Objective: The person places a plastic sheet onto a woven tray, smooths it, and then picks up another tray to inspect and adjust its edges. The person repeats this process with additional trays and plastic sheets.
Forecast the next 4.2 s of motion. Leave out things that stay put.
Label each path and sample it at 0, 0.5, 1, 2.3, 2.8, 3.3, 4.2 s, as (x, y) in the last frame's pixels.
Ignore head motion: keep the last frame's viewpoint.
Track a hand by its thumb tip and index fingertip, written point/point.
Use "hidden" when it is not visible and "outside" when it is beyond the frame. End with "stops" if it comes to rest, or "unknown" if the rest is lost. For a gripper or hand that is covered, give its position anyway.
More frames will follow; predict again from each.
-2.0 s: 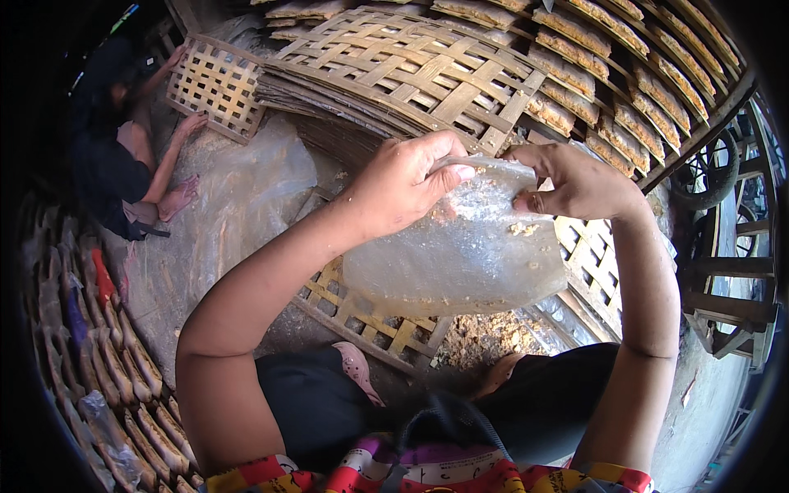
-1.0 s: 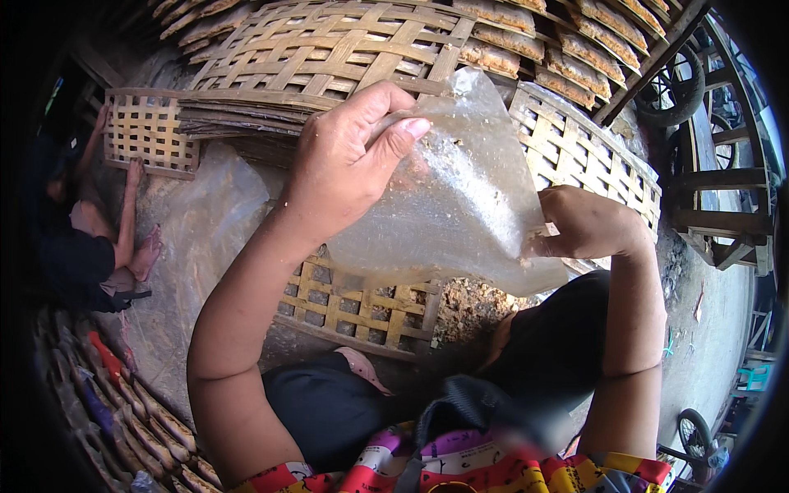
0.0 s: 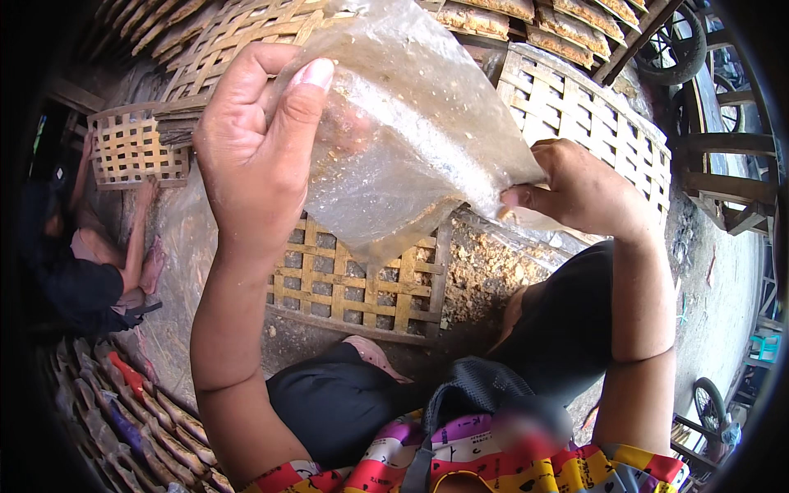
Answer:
translucent plastic sheet: (401, 136) (342, 108) (438, 204) (382, 113) (320, 102) (281, 125) (257, 149)
left hand: (313, 75)/(320, 64) (146, 85)/(157, 66) (434, 131)/(448, 78) outside unknown
right hand: (506, 204)/(526, 181) (529, 141)/(539, 128) (487, 177)/(487, 92) (488, 155)/(459, 126) (457, 260)/(469, 216) (399, 210)/(415, 193) (400, 233)/(402, 196)

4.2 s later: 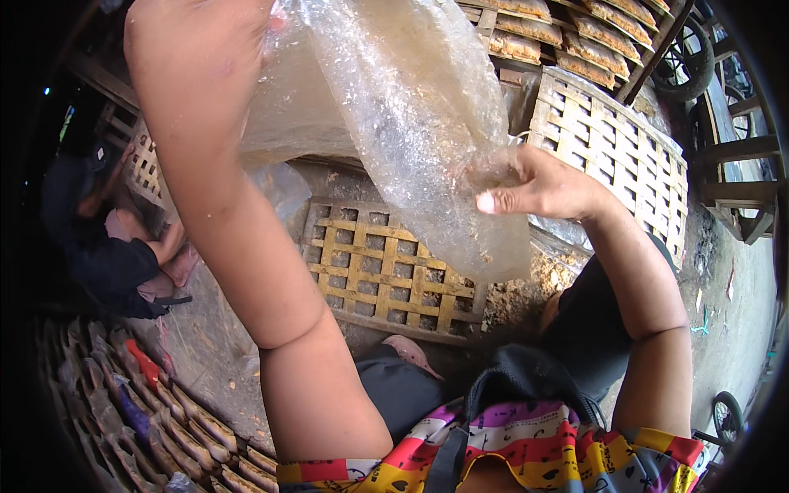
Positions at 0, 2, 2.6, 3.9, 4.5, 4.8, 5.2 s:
translucent plastic sheet: (388, 111) (399, 235) (482, 206) (651, 183) (647, 100) (662, 126) (615, 157)
left hand: outside (125, 149)/(112, 125) (456, 136)/(451, 130) (448, 212)/(447, 194) outside (576, 106)/(587, 107) (533, 180)/(543, 183)
right hand: (473, 206)/(466, 184) (518, 149)/(499, 151) (524, 218)/(530, 201) (715, 110)/(713, 107) (751, 134)/(748, 127) (730, 211)/(727, 194) (683, 225)/(674, 217)

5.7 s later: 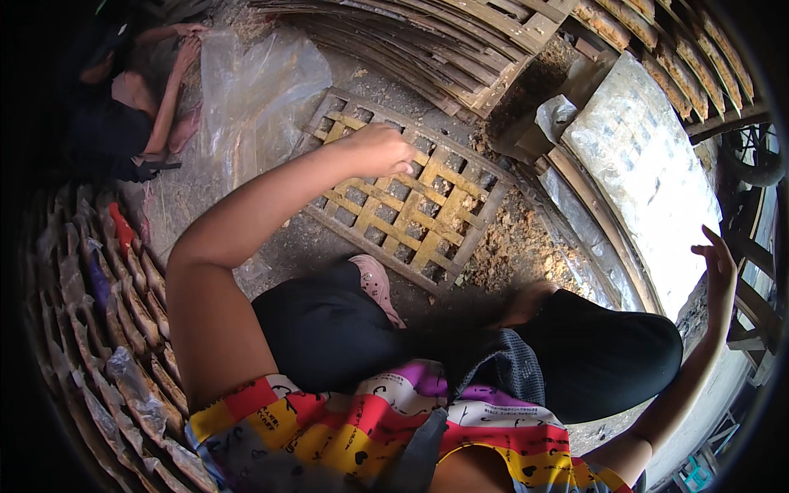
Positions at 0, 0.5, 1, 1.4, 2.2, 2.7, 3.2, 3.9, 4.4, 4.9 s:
woven bamboo tray: (397, 189) (393, 184) (389, 188) (360, 174) (219, 119) (214, 136) (216, 105) (245, 100) (270, 92) (295, 93)
left hand: (407, 173)/(395, 162) (319, 196)/(307, 176) (314, 184)/(299, 170) (287, 158)/(273, 156) (140, 180)/(152, 117) (127, 155)/(150, 128) (128, 172)/(150, 133) (130, 199)/(155, 150) (137, 204)/(163, 151) (130, 196)/(154, 145)
right hand: (708, 247)/(705, 227) (519, 231)/(526, 228) (481, 204)/(482, 209) (434, 206)/(436, 193) outside (164, 72)/(110, 80) (181, 162)/(128, 140) (211, 193)/(170, 177) (230, 201)/(189, 189) (279, 209)/(244, 191)

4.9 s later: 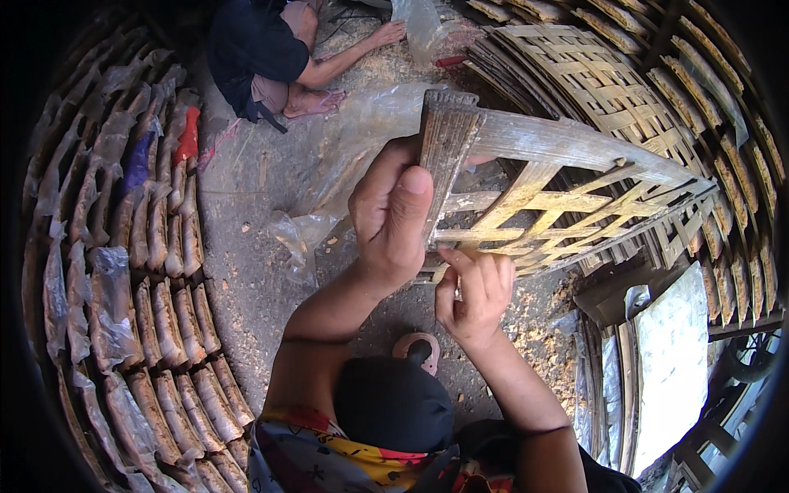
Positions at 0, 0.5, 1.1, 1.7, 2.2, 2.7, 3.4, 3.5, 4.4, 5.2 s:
woven bamboo tray: (561, 216) (542, 208) (523, 200) (525, 205) (521, 194) (509, 196) (494, 191) (491, 190) (484, 190) (492, 197)
left hand: (409, 174)/(456, 151) (387, 163)/(432, 132) (372, 149)/(416, 125) (376, 157)/(422, 130) (369, 147)/(417, 126) (360, 142)/(401, 119) (333, 128)/(369, 108) (331, 126)/(365, 105) (327, 133)/(359, 108) (338, 140)/(377, 134)
right hand: (449, 274)/(443, 243) (430, 272)/(431, 221) (421, 275)/(413, 231) (423, 276)/(413, 245) (433, 274)/(425, 255) (416, 288)/(409, 259) (411, 278)/(404, 256) (412, 278)/(404, 257) (403, 262)/(399, 262) (402, 262)/(401, 256)

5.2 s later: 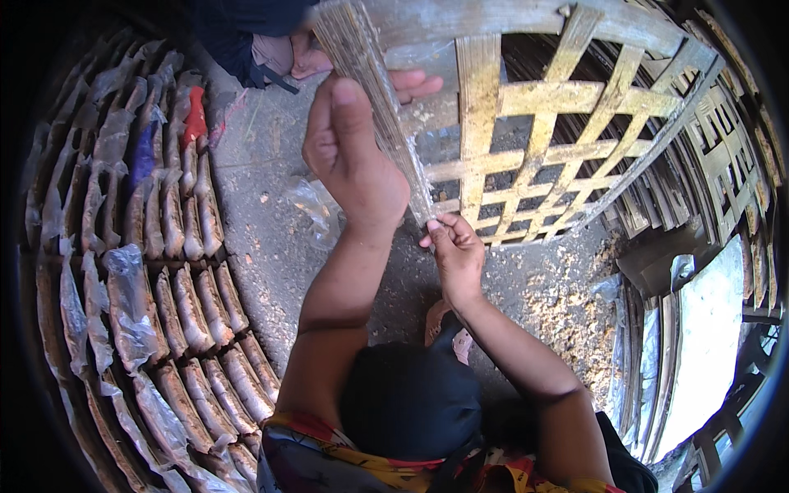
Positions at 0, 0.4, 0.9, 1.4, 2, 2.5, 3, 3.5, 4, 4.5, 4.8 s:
woven bamboo tray: (538, 148) (538, 139) (527, 135) (498, 150) (495, 147) (498, 148) (492, 149) (502, 151) (500, 151) (501, 152) (506, 149)
left hand: (332, 85)/(387, 72) (333, 108)/(379, 90) (327, 101)/(374, 87) (299, 80)/(342, 57) (306, 74)/(331, 47) (311, 74)/(333, 42) (298, 70)/(317, 42) (302, 72)/(323, 38) (308, 73)/(327, 49) (299, 75)/(326, 50) (304, 69)/(328, 45)
right hand: (432, 224)/(430, 217) (432, 228)/(431, 222) (433, 241)/(432, 246) (441, 278)/(433, 246) (439, 272)/(429, 237) (441, 264)/(439, 249) (436, 257)/(437, 255) (435, 242)/(438, 246) (435, 266)/(430, 240) (419, 264)/(402, 237) (422, 227)/(429, 201)

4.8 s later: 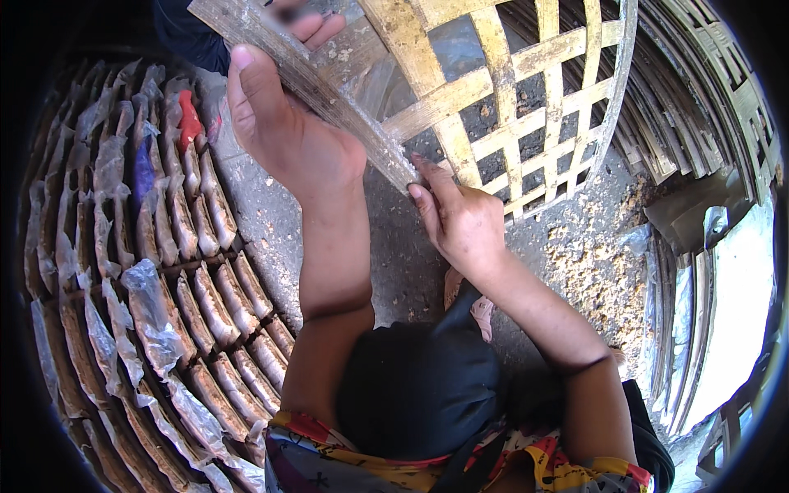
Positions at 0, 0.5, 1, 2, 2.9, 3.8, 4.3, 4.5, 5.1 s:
woven bamboo tray: (493, 89) (518, 79) (497, 32) (484, 57) (474, 76) (482, 98) stops
left hand: (221, 62)/(256, 25) (204, 82)/(248, 21) (231, 82)/(271, 31) (241, 67)/(287, 38) (234, 67)/(283, 47) (230, 73)/(268, 44) (234, 75)/(251, 39) (230, 76)/(247, 45) (223, 80)/(261, 42)
right hand: (418, 189)/(422, 160) (401, 164)/(395, 158) (433, 212)/(426, 221) (453, 234)/(445, 200) (600, 165)/(617, 149) (596, 150)/(610, 135) (587, 173)/(606, 148) (589, 179)/(600, 163) (592, 178)/(600, 168)

